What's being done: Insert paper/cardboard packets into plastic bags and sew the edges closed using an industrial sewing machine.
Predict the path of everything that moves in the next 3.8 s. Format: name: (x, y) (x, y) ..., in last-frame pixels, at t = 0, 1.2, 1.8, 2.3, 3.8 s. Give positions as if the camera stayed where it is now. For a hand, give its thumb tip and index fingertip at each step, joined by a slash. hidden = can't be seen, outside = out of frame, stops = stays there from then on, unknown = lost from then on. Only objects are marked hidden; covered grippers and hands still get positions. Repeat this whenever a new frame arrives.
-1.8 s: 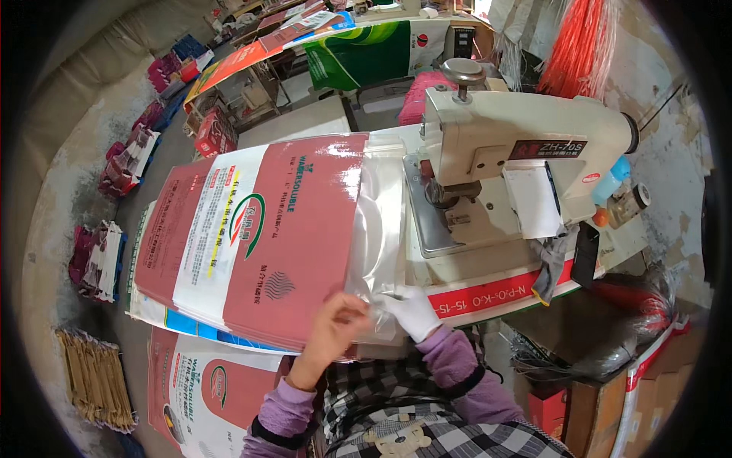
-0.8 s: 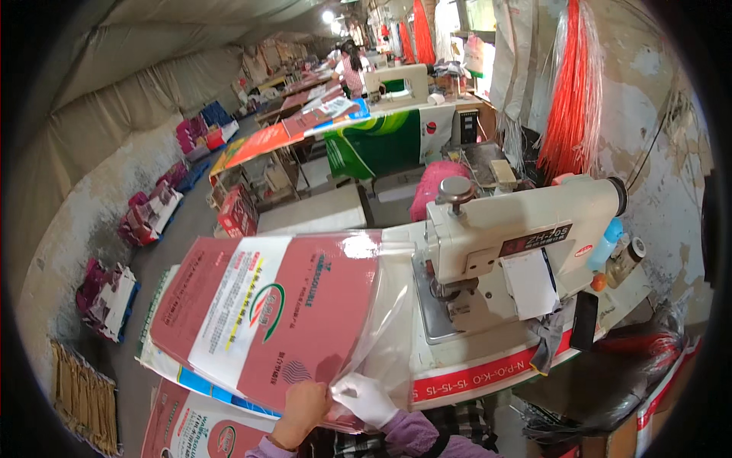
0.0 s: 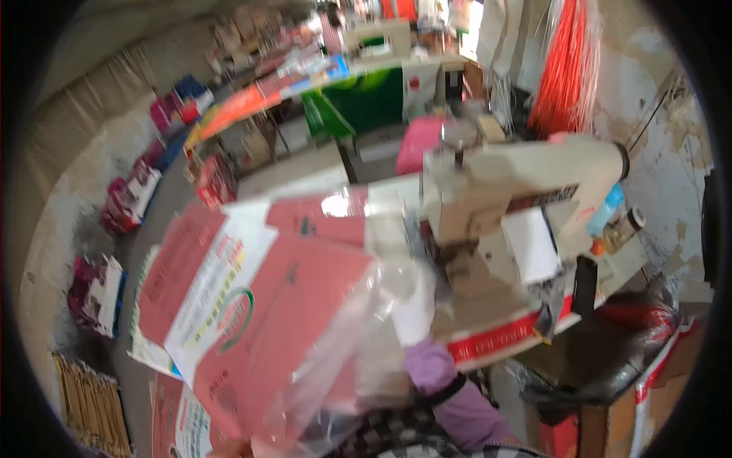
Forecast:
pink and white printed bag with clear liner: (261, 321) (215, 322) (231, 329) (263, 327) (302, 301)
left hand: (242, 442)/(243, 435) (107, 260)/(109, 254) (119, 358)/(122, 352) (214, 207)/(217, 196) (385, 419)/(377, 429)
right hand: (374, 291)/(405, 259) (299, 388)/(297, 349) (327, 346)/(320, 327) (366, 389)/(360, 367) (380, 356)/(379, 342)

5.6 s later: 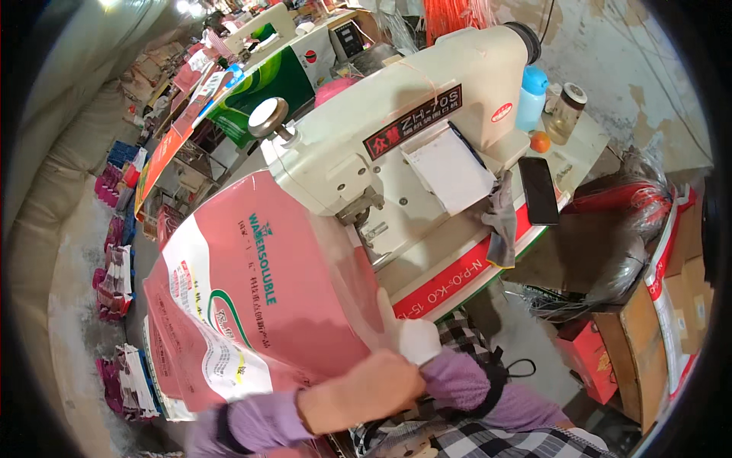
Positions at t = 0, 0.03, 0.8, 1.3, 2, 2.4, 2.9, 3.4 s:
pink and white printed bag with clear liner: (252, 303) (257, 299) (238, 292) (254, 318) (293, 325) (269, 292) (222, 315) outside
left hand: (408, 402)/(408, 390) (394, 385)/(396, 374) (149, 282)/(143, 279) (344, 428)/(338, 378) (417, 391)/(419, 350) (258, 387)/(256, 363) (245, 401)/(265, 388) outside
right hand: (385, 324)/(385, 279) (391, 326)/(393, 280) (387, 328)/(376, 307) (368, 393)/(359, 381) (427, 363)/(431, 361) (378, 361)/(375, 346) (304, 328)/(297, 305) (277, 437)/(255, 431)

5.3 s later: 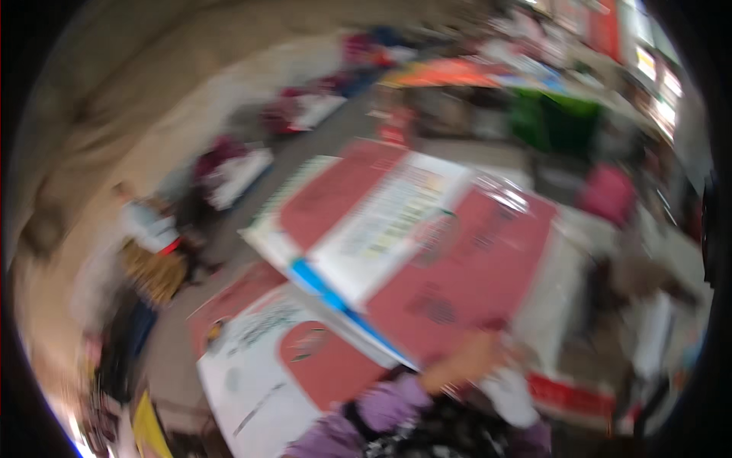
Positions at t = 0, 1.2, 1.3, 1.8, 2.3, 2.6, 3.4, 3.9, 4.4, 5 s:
pink and white printed bag with clear liner: (423, 246) (459, 252) (454, 248) (418, 268) (436, 275) (408, 273) (500, 295) (536, 324) (489, 272) (521, 306)
left hand: (501, 363)/(504, 354) (466, 328)/(453, 333) (466, 328)/(454, 334) (324, 385)/(327, 381) (326, 363)/(324, 359) (307, 377)/(315, 369) (561, 291)/(571, 291) (582, 291)/(589, 287) (462, 400)/(457, 398) (487, 446)/(493, 436)
right hand: (478, 395)/(480, 381) (473, 355)/(474, 347) (460, 359)/(461, 344) (509, 328)/(519, 319) (547, 327)/(551, 320) (531, 311)/(535, 301) (539, 450)/(552, 441) (508, 451)/(522, 433) (498, 354)/(497, 345) (514, 415)/(524, 394)

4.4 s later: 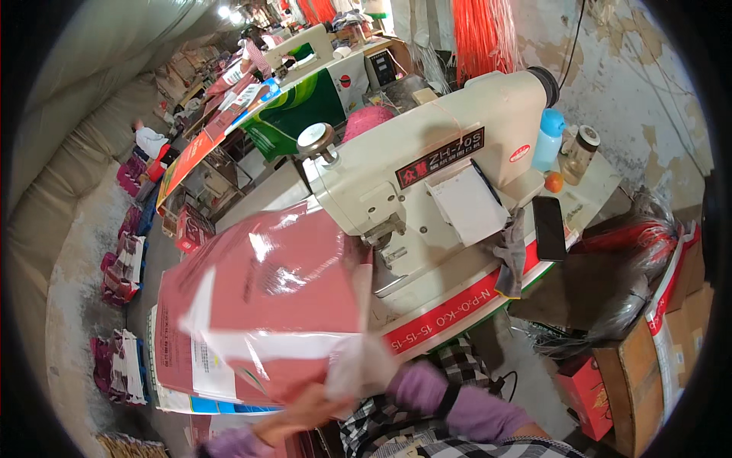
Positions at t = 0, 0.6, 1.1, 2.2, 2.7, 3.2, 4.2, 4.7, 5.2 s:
pink and white printed bag with clear liner: (269, 309) (286, 319) (290, 284) (264, 322) (292, 286) (265, 307) (257, 280) (222, 347) outside
left hand: (341, 401)/(344, 400) (384, 420)/(382, 409) (296, 320)/(307, 295) (415, 407)/(393, 400) (314, 317)/(327, 310) (210, 287)/(207, 260) (246, 359)/(247, 356) (221, 454)/(225, 453) outside
right hand: (341, 347)/(339, 341) (394, 377)/(394, 352) (386, 323)/(381, 290) (407, 382)/(398, 372) (402, 329)/(399, 291) (388, 309)/(388, 279) (358, 350)/(362, 341) (294, 306)/(291, 276) (311, 414)/(300, 403)

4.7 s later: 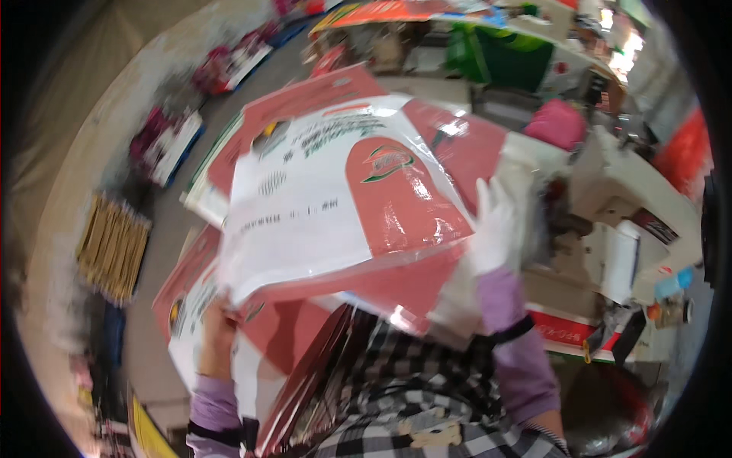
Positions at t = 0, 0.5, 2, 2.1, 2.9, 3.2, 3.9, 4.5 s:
pink and white printed bag with clear liner: (337, 195) (235, 338) (394, 366) stops
pink and white printed bag with clear liner: (446, 149) (446, 149) (435, 196) (438, 197) (374, 217) (378, 217) (337, 232) (454, 257)
left hand: (221, 297)/(226, 297) (243, 451)/(244, 442) (413, 225)/(409, 222) (410, 234)/(407, 227) (286, 337)/(286, 328) (277, 348)/(281, 340) (160, 226)/(165, 218) (511, 202)/(522, 207)
right hand: (455, 215)/(476, 187) (342, 313)/(341, 295) (415, 265)/(420, 256) (415, 261)/(420, 254) (385, 283)/(383, 278) (504, 255)/(530, 244) (392, 305)/(393, 293) (503, 396)/(511, 383)

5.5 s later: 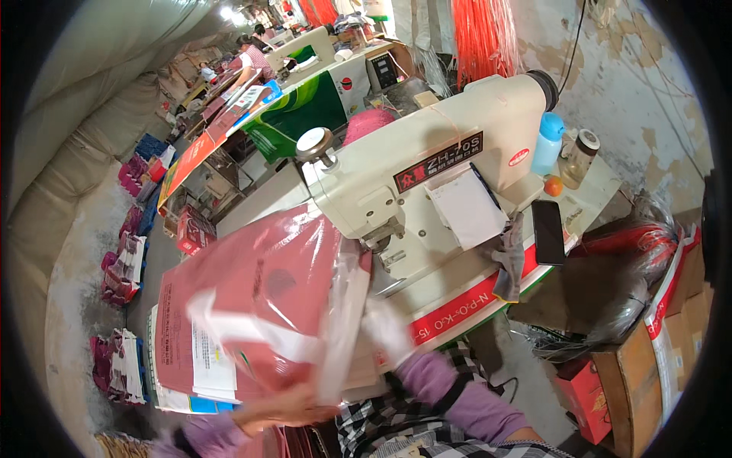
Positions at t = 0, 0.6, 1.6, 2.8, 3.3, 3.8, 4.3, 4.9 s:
pink and white printed bag with clear liner: (269, 303) (285, 321) (282, 307) (258, 301) (256, 300) (276, 341) (240, 269) (192, 415)
left hand: (328, 411)/(328, 409) (387, 427)/(374, 421) (346, 361)/(346, 358) (369, 381)/(371, 363) (165, 279)/(159, 263) (235, 444)/(231, 433) (237, 349)/(235, 340) (253, 426)/(256, 418)
right hand: (366, 313)/(358, 302) (404, 391)/(406, 354) (405, 372)/(402, 342) (370, 297)/(368, 261) (386, 315)/(381, 297) (387, 360)/(391, 355) (335, 339)/(345, 334) (260, 376)/(238, 368)

